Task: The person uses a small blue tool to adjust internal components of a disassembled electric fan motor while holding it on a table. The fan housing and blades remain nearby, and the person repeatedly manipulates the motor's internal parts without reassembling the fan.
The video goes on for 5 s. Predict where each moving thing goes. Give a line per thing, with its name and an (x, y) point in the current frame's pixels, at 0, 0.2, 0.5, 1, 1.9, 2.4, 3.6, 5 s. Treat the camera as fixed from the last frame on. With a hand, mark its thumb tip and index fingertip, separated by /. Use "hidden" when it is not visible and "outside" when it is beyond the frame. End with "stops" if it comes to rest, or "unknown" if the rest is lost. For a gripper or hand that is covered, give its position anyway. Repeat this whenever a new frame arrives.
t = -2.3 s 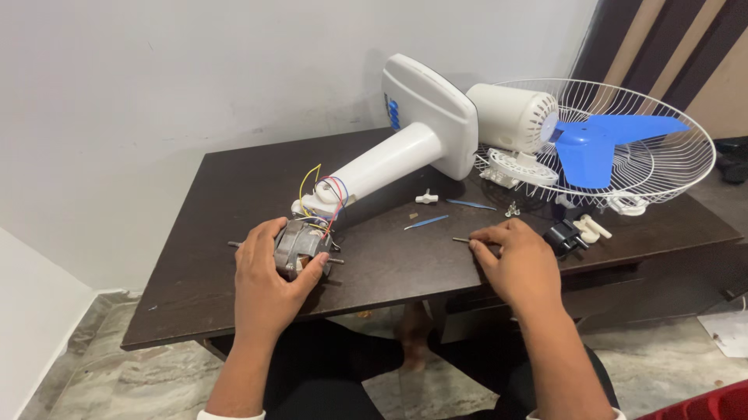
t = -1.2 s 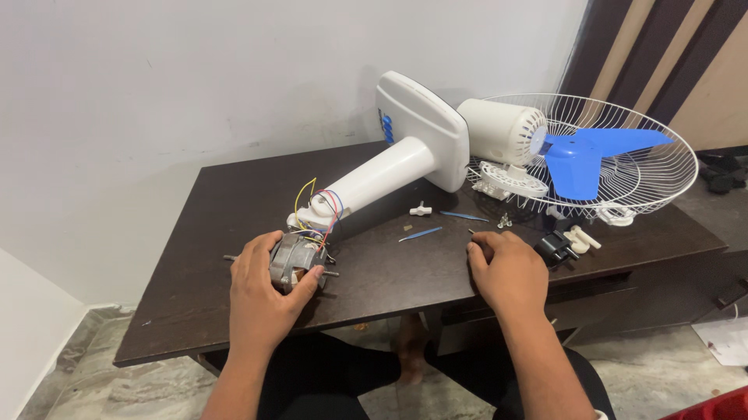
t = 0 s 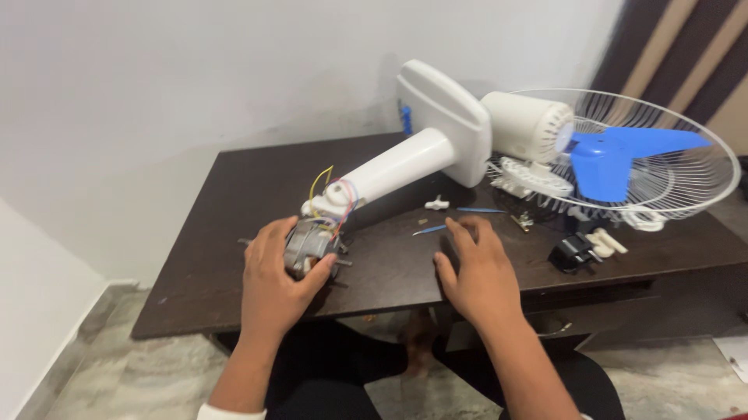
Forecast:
grey metal fan motor: (310, 250) (309, 249) (305, 248) (307, 249) (321, 259) stops
small thin blue tool: (431, 230) (426, 233) (413, 264) (368, 316) (342, 285) (344, 283) (337, 288) (338, 277)
left hand: (330, 260)/(293, 221) (330, 260)/(295, 222) (326, 258)/(295, 222) (325, 261)/(291, 224) (354, 293)/(301, 222) (353, 289)/(305, 226) (345, 295)/(303, 226) (350, 287)/(327, 229)
right hand: (440, 257)/(451, 221) (436, 258)/(434, 230) (415, 288)/(418, 266) (378, 318)/(378, 310) (358, 289)/(355, 279) (360, 285)/(356, 278) (353, 295)/(344, 294) (344, 281)/(342, 300)

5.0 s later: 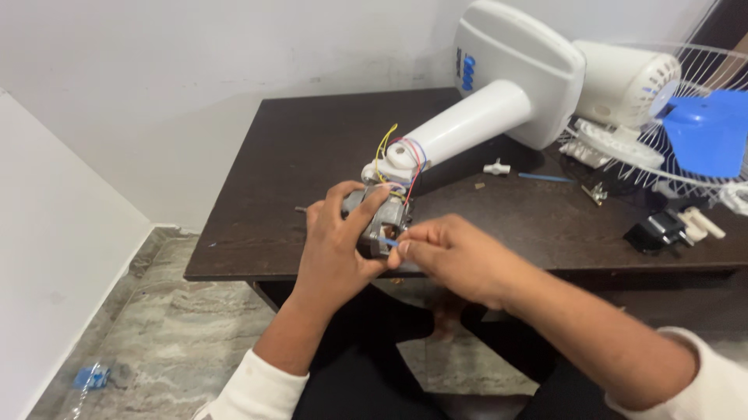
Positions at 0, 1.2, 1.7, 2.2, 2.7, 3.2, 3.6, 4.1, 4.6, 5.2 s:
left hand: (405, 256)/(386, 191) (395, 257)/(383, 190) (401, 250)/(352, 184) (400, 254)/(354, 184) (395, 253)/(352, 187) (399, 253)/(352, 185) (403, 247)/(348, 181) (393, 259)/(350, 185) (396, 256)/(355, 190) (392, 258)/(355, 189)
right hand: (401, 248)/(397, 269) (404, 246)/(400, 232) (397, 240)/(402, 242) (398, 233)/(402, 248) (395, 247)/(398, 243) (406, 235)/(402, 258) (401, 244)/(402, 256) (391, 251)/(393, 242) (399, 248)/(407, 254) (400, 241)/(398, 259)

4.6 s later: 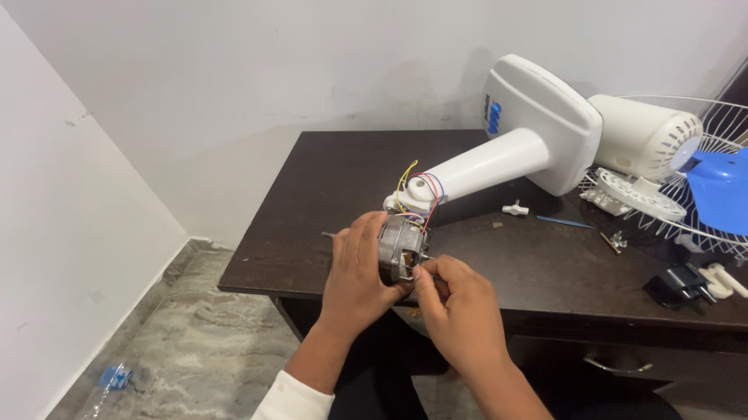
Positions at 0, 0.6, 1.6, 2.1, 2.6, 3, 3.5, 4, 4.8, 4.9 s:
left hand: (414, 280)/(382, 215) (410, 281)/(382, 214) (408, 283)/(385, 211) (421, 281)/(388, 215) (418, 284)/(400, 225) (414, 285)/(401, 224) (413, 283)/(398, 221) stops
right hand: (418, 271)/(425, 278) (419, 265)/(416, 282) (406, 287)/(412, 272) (419, 272)/(414, 279) (419, 276)/(410, 289) (417, 284)/(416, 268) (417, 272)/(406, 282) (428, 264)/(427, 262) (414, 283)/(414, 290) (411, 282)/(417, 278)

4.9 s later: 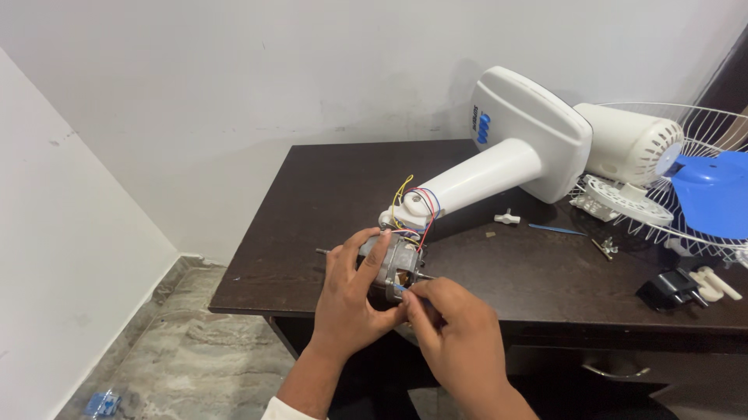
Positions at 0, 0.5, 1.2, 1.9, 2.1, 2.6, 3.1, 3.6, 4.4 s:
small thin blue tool: (402, 289) (405, 290) (388, 359) (412, 290) (412, 290) (409, 286) (413, 288) stops
left hand: (418, 302)/(390, 231) (411, 302)/(392, 233) (415, 300)/(394, 233) (401, 293)/(394, 236) (386, 280)/(392, 236) (387, 279)/(392, 237) (390, 290)/(394, 240) (397, 295)/(395, 241) (400, 298)/(393, 241)
right hand: (407, 299)/(412, 294) (414, 289)/(405, 301) (402, 327)/(395, 324) (432, 292)/(427, 316) (432, 295)/(416, 311) (430, 294)/(413, 307) (430, 295)/(409, 305) (425, 299)/(401, 311) (433, 295)/(408, 307)

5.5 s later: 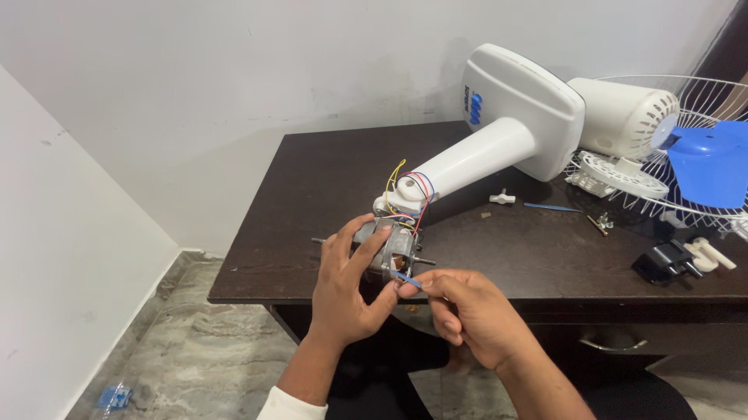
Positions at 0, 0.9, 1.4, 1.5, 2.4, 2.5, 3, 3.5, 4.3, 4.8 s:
small thin blue tool: (410, 281) (406, 280) (398, 275) (399, 276) (400, 278) (399, 277) (399, 275) hidden hidden (406, 266)
left hand: (396, 287)/(385, 229) (413, 288)/(390, 231) (404, 286)/(385, 225) (404, 289)/(387, 228) (410, 291)/(390, 232) (411, 290)/(389, 231) (405, 288)/(389, 229) (406, 292)/(387, 232) (408, 291)/(392, 230) (404, 286)/(388, 220)
right hand: (429, 282)/(406, 295) (419, 284)/(402, 300) (413, 305)/(413, 272) (416, 297)/(410, 269) (416, 299)/(412, 279) (421, 303)/(411, 277) (409, 282)/(408, 296) (425, 305)/(405, 274) (400, 251)/(404, 260) (418, 262)/(414, 282)

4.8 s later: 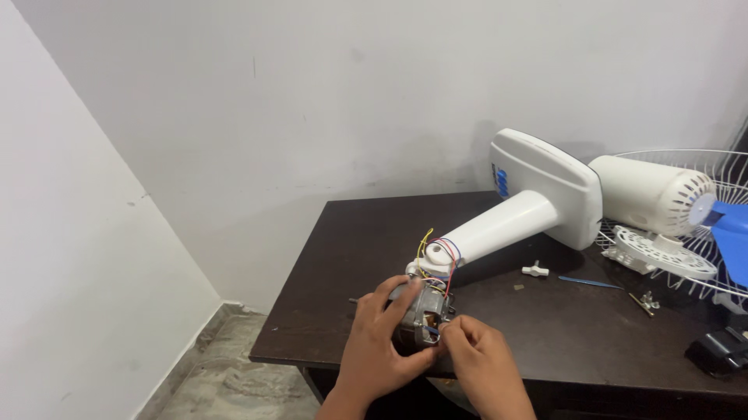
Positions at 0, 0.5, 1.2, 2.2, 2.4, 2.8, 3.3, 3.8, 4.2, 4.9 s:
small thin blue tool: (435, 331) (444, 334) (446, 337) (459, 349) (452, 352) (440, 345) (429, 339) (432, 340) (432, 339) (429, 335)
left hand: (434, 354)/(417, 285) (431, 349)/(391, 288) (437, 351)/(402, 281) (435, 352)/(405, 285) (435, 349)/(403, 285) (431, 349)/(405, 282) (433, 350)/(404, 282) (435, 351)/(407, 285) (437, 353)/(408, 287) (432, 353)/(404, 282)
right hand: (447, 328)/(444, 349) (441, 328)/(447, 350) (441, 323)/(444, 356) (438, 334)/(440, 353) (430, 340)/(435, 344) (441, 346)/(441, 355) (435, 348)/(436, 343) (447, 341)/(443, 357) (446, 340)/(437, 356) (440, 337)/(432, 348)

